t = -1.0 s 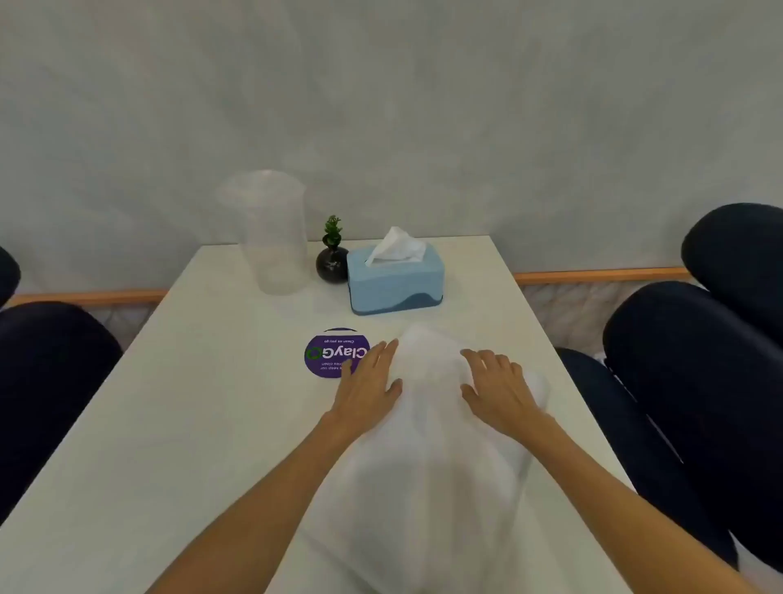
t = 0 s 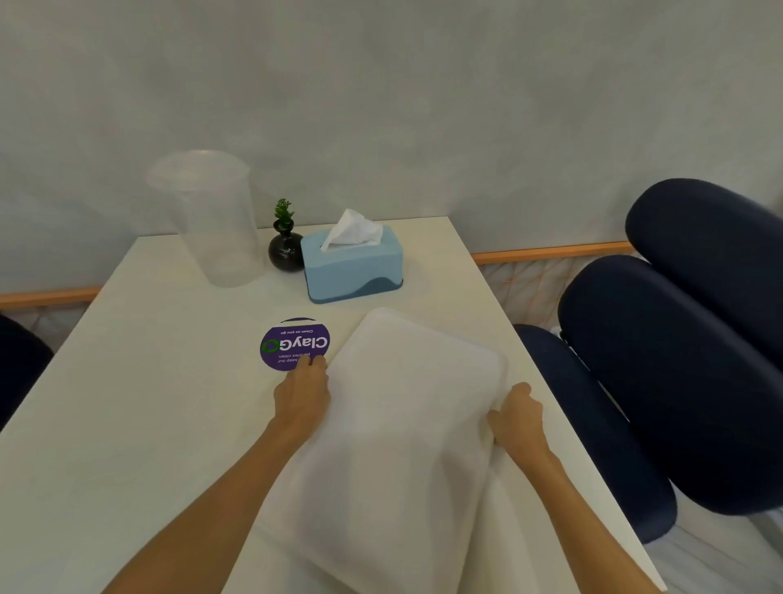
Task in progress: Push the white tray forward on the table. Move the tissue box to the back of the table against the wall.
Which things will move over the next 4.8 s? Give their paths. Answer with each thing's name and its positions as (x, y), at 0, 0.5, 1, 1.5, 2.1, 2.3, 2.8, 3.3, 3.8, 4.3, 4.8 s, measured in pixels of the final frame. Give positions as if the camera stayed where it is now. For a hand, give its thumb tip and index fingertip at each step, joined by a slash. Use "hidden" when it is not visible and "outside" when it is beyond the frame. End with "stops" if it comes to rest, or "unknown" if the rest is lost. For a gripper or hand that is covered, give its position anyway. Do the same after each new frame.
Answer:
white plastic tray: (385, 453) (429, 421) (437, 403) (447, 391) stops
light blue tissue box: (352, 262) (352, 262) (352, 262) (352, 262) (352, 262) (353, 262) (355, 261) (410, 245) (417, 225) (417, 219) (418, 218)
left hand: (322, 374)/(319, 368) (353, 381)/(348, 386) (367, 382)/(360, 384) (350, 360)/(341, 353) (301, 252)/(285, 268) (306, 258)/(304, 277) (317, 255)/(318, 266) (373, 236)/(371, 242) (384, 220)/(383, 225) (386, 212)/(380, 221) (378, 217)/(369, 229)
right hand: (497, 413)/(510, 398) (521, 352)/(515, 348) (522, 335)/(513, 331) (497, 301)/(491, 283) (401, 243)/(407, 253) (397, 249)/(397, 263) (397, 251)/(397, 258) (447, 240)/(447, 240) (454, 218)/(452, 220) (451, 212)/(449, 215) (449, 217)/(461, 219)

